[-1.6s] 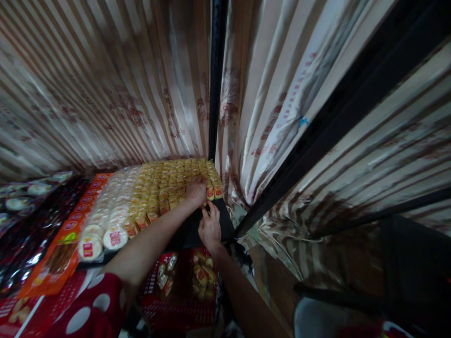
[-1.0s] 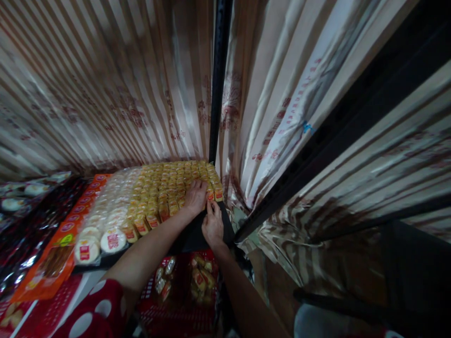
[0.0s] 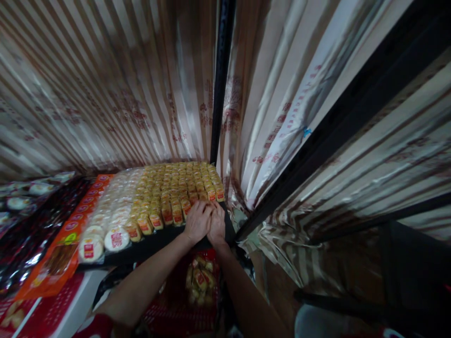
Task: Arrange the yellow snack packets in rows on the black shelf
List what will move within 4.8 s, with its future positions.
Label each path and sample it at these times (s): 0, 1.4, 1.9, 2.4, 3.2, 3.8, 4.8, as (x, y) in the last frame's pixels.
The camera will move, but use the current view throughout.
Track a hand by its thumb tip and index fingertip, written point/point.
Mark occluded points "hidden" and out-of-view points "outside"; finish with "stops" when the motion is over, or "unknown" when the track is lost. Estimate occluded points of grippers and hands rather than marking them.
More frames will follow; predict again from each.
yellow snack packet: hidden hidden hidden (185, 271) (189, 258) (192, 253) (208, 210)
left hand: (209, 214)/(214, 209) (192, 285)/(192, 286) unknown

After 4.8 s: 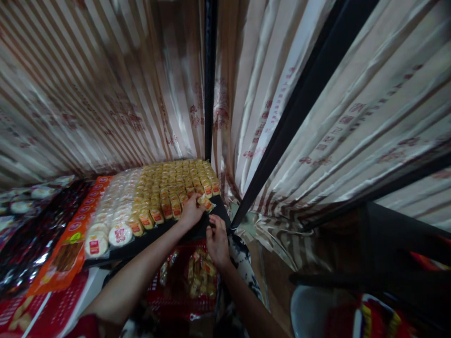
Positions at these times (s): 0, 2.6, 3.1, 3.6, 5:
yellow snack packet: (206, 203) (217, 192) stops
left hand: (204, 207)/(204, 198) (186, 264)/(186, 263) unknown
right hand: (211, 227)/(209, 216) (186, 275)/(185, 275) unknown

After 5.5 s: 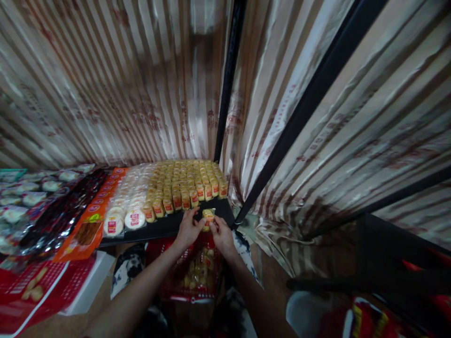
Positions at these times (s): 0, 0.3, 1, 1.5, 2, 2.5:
yellow snack packet: (208, 217) (210, 202) (219, 190) stops
left hand: (203, 219)/(200, 210) (211, 204)/(210, 197) (217, 192)/(217, 186) (214, 197)/(217, 193) (215, 202)/(217, 196) (214, 203)/(217, 196)
right hand: (211, 223)/(208, 217) (216, 212)/(217, 202) (219, 208)/(217, 197) (215, 206)/(216, 195) stops

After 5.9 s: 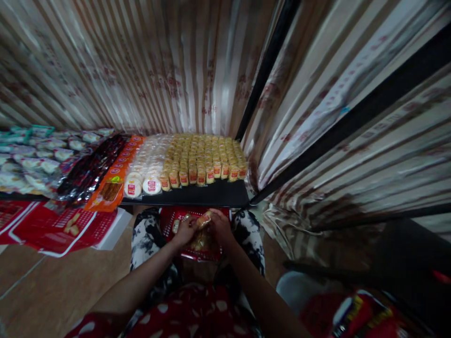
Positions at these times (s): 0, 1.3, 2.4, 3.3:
yellow snack packet: (203, 221) (223, 180) (228, 175) (227, 175)
left hand: (196, 223)/(198, 219) (221, 178)/(226, 168) (226, 175)/(230, 165) (227, 192)/(226, 180)
right hand: (210, 214)/(209, 211) (229, 197)/(229, 187) (235, 190)/(234, 176) (232, 190)/(231, 177)

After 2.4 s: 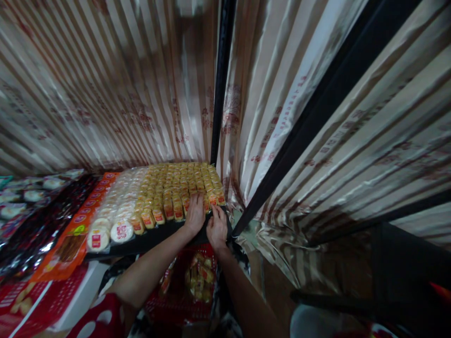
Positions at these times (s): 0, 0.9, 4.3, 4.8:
left hand: (202, 206)/(205, 193) (205, 224)/(204, 210) unknown

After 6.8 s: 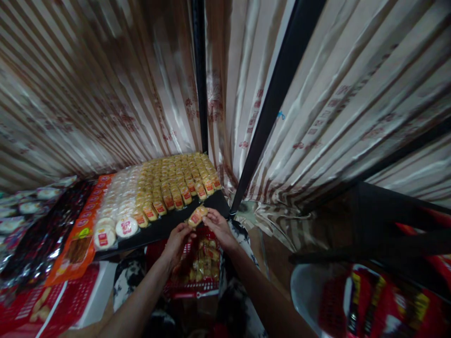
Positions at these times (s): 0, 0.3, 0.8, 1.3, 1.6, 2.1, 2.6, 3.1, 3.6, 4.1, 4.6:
yellow snack packet: (197, 217) (198, 214) (192, 205) (188, 196) (192, 190) stops
left hand: (195, 226)/(190, 228) (197, 225)/(194, 225) (191, 208)/(188, 197) (190, 200)/(183, 190) (193, 195)/(188, 186) (193, 194)/(188, 185) (191, 194)/(190, 189) (192, 195)/(191, 191) (193, 197)/(193, 192) (193, 201)/(195, 191) (195, 203)/(196, 191)
right hand: (203, 217)/(204, 210) (201, 211)/(201, 206) (197, 205)/(193, 196) (206, 203)/(197, 193) stops

